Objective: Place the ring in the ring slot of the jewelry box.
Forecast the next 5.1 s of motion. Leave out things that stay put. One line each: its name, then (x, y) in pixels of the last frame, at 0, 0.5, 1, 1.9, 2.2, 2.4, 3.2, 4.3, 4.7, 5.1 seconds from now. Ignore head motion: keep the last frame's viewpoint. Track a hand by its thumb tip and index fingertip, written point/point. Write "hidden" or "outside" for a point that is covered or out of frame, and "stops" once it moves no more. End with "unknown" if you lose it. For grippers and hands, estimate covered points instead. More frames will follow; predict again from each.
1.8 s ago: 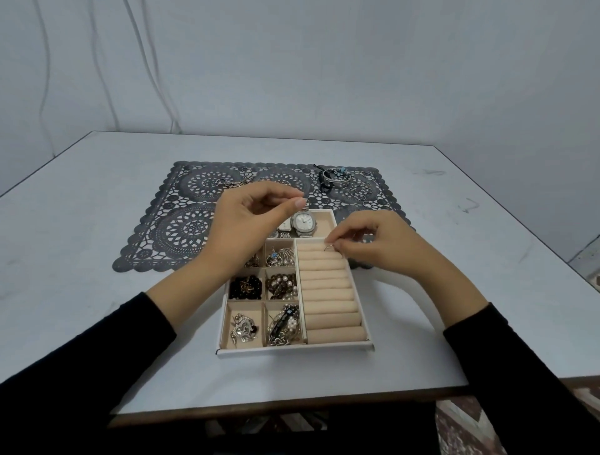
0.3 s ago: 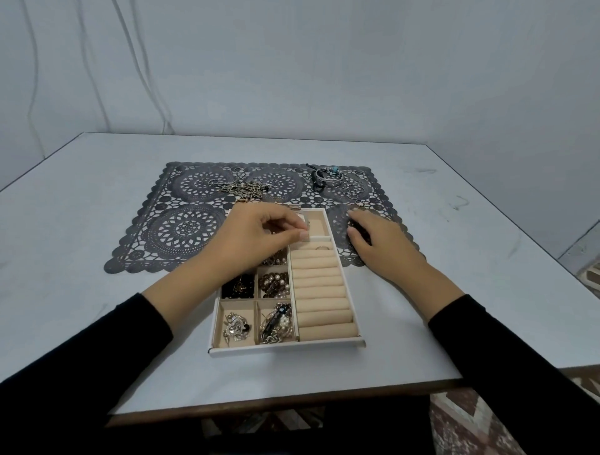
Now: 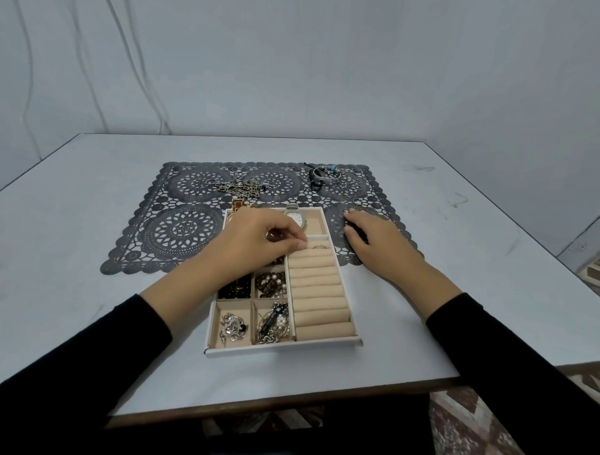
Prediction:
left hand: (305, 244)/(306, 238) (304, 239)/(306, 234) (302, 244)/(303, 236) (226, 178)/(229, 172) (234, 172)/(235, 169) (243, 172)/(243, 173) (260, 175)/(260, 175) stops
right hand: (348, 228)/(344, 215) (347, 228)/(344, 215) (347, 227)/(344, 213) (358, 199)/(360, 195) (354, 196)/(353, 195) (349, 195)/(348, 193) (347, 193)/(347, 189) (347, 193)/(347, 188) (347, 186)/(344, 183) (348, 188)/(344, 183)

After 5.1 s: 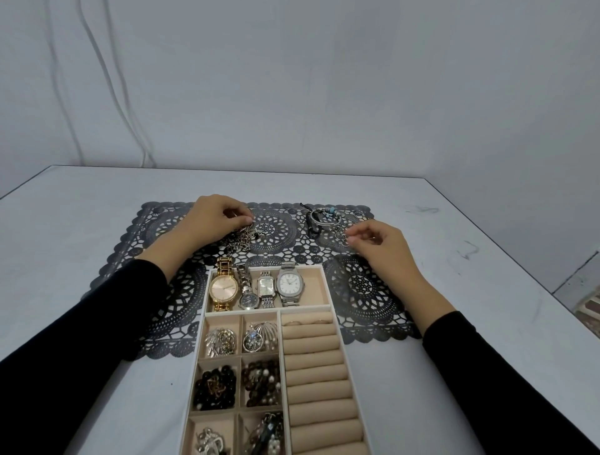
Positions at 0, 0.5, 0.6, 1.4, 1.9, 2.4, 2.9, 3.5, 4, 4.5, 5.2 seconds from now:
thin metal ring: (343, 235) (345, 236) (343, 236) (328, 254) (326, 320) (320, 333) stops
thin metal ring: (253, 220) (251, 218) (251, 220) (249, 244) (262, 262) (272, 266) (273, 268) (274, 264) (292, 286) (303, 329) (301, 335)
left hand: (252, 219)/(252, 218) (254, 215)/(247, 212) (254, 218)/(247, 216) (247, 246)/(240, 244) (259, 272)/(254, 265) (270, 274)/(268, 264) (271, 275)/(269, 265) (270, 271)/(268, 259) (288, 295)/(286, 286) (303, 330)/(303, 321) (302, 334)/(307, 327)
right hand: (350, 239)/(347, 233) (351, 240)/(347, 234) (351, 240)/(346, 233) (339, 263)/(339, 251) (337, 321)/(332, 315) (331, 334)/(324, 331) (326, 329)/(322, 327) (322, 335)/(323, 328) (362, 275)/(355, 264) (359, 289)/(361, 282) (358, 290)/(357, 282)

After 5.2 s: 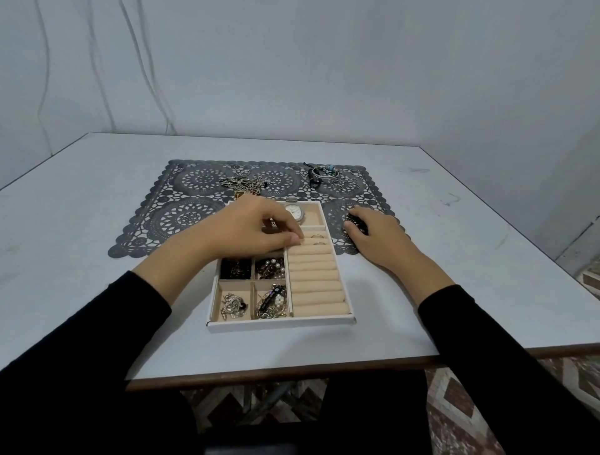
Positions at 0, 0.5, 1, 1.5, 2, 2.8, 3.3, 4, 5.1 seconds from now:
slim band ring: hidden hidden hidden hidden hidden hidden (262, 174) (256, 160) (269, 178)
left hand: (301, 237)/(305, 234) (306, 237)/(305, 233) (300, 232)/(300, 227) (231, 173)/(234, 172) (227, 171)/(229, 167) (262, 174)/(265, 172) (261, 176)/(261, 171) (255, 158)/(255, 158) (268, 179)/(267, 174)
right hand: (349, 218)/(349, 216) (350, 218)/(351, 217) (348, 218)/(348, 211) (348, 198)/(349, 190) (334, 184)/(338, 183) (334, 183)/(330, 181) (334, 185)/(333, 181) (342, 176)/(338, 169) (339, 185)/(339, 176)

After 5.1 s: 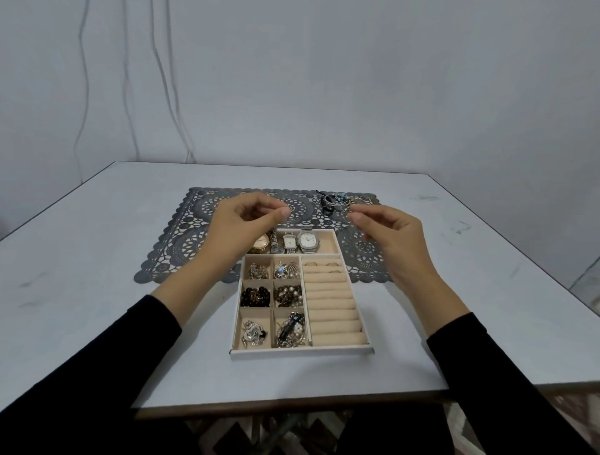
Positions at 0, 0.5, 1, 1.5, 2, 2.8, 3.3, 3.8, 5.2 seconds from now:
slim band ring: (347, 213) (334, 265) (335, 279) stops
slim band ring: (289, 209) (286, 203) (290, 206) (292, 207) (293, 208) (297, 215) (315, 243) (317, 277) (317, 279)
left hand: (288, 211)/(287, 206) (285, 204)/(281, 200) (287, 206)/(285, 202) (289, 209)/(286, 205) (290, 211)/(287, 207) (294, 217)/(293, 211) (312, 244)/(311, 238) (321, 275)/(319, 268) (319, 278)/(318, 271)
right hand: (354, 216)/(354, 208) (342, 265)/(337, 259) (340, 276)/(335, 272) (343, 275)/(334, 272) (337, 275)/(333, 273) (348, 253)/(342, 253) (364, 246)/(364, 235) (365, 247)/(371, 256) (363, 247)/(365, 249)

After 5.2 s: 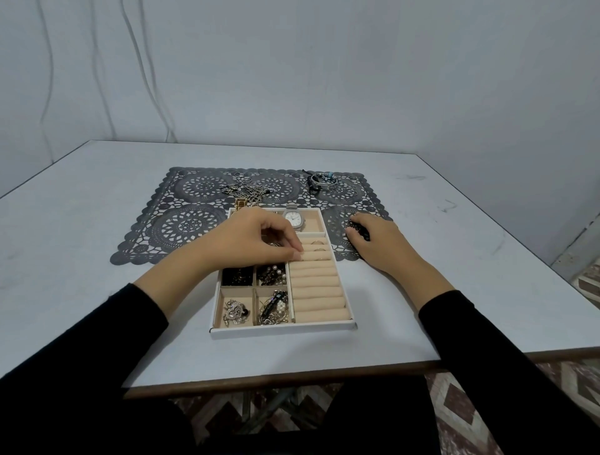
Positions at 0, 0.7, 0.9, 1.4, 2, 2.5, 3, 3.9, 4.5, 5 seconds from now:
thin silver ring: hidden hidden hidden hidden hidden hidden (344, 189) (343, 189) (338, 179) (332, 181)
thin silver ring: hidden hidden hidden hidden hidden hidden hidden (260, 184) (258, 166) (261, 170)
left hand: (303, 256)/(303, 250) (302, 257)/(303, 249) (302, 257)/(304, 250) (254, 191)/(255, 187) (235, 178)/(235, 176) (258, 181)/(261, 179) (260, 180)/(262, 181) (260, 182)/(260, 185) (254, 164)/(256, 164) (258, 171)/(259, 168)
right hand: (349, 226)/(351, 228) (350, 227)/(352, 232) (350, 227)/(352, 231) (349, 209)/(348, 206) (350, 187)/(348, 193) (346, 189)/(343, 187) (347, 190)/(344, 187) (346, 191)/(345, 186) (343, 183)/(340, 176) (334, 186)/(336, 177)

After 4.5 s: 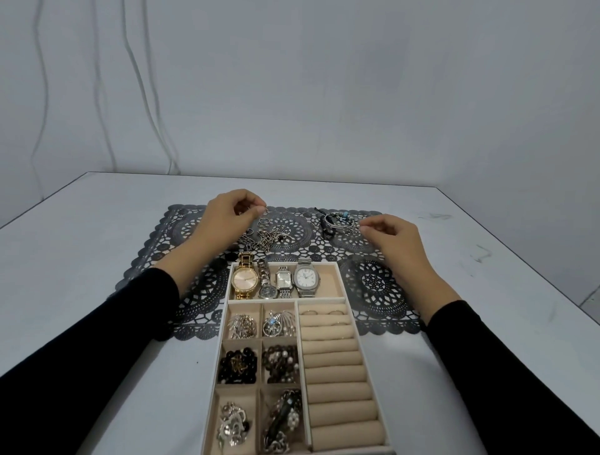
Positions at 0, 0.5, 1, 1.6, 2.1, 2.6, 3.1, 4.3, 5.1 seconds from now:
thin silver ring: (358, 227) (355, 240) (350, 302) (344, 353) (345, 355) (346, 354) (344, 350) (346, 355) (346, 355)
thin silver ring: (266, 209) (269, 221) (284, 242) (293, 247) (295, 249) (297, 252) (298, 253) (325, 321) (324, 353)
left hand: (262, 207)/(264, 207) (266, 223)/(267, 219) (278, 244)/(281, 237) (285, 251)/(287, 242) (286, 254)/(290, 245) (289, 256)/(292, 248) (290, 257)/(292, 248) (317, 320)/(323, 312) (317, 345)/(327, 343)
right hand: (362, 229)/(360, 223) (357, 243)/(359, 232) (357, 303)/(354, 295) (349, 341)/(344, 337) (355, 346)/(346, 346) (352, 344)/(344, 343) (349, 343)/(342, 341) (374, 294)/(374, 281) (374, 295)/(374, 289)

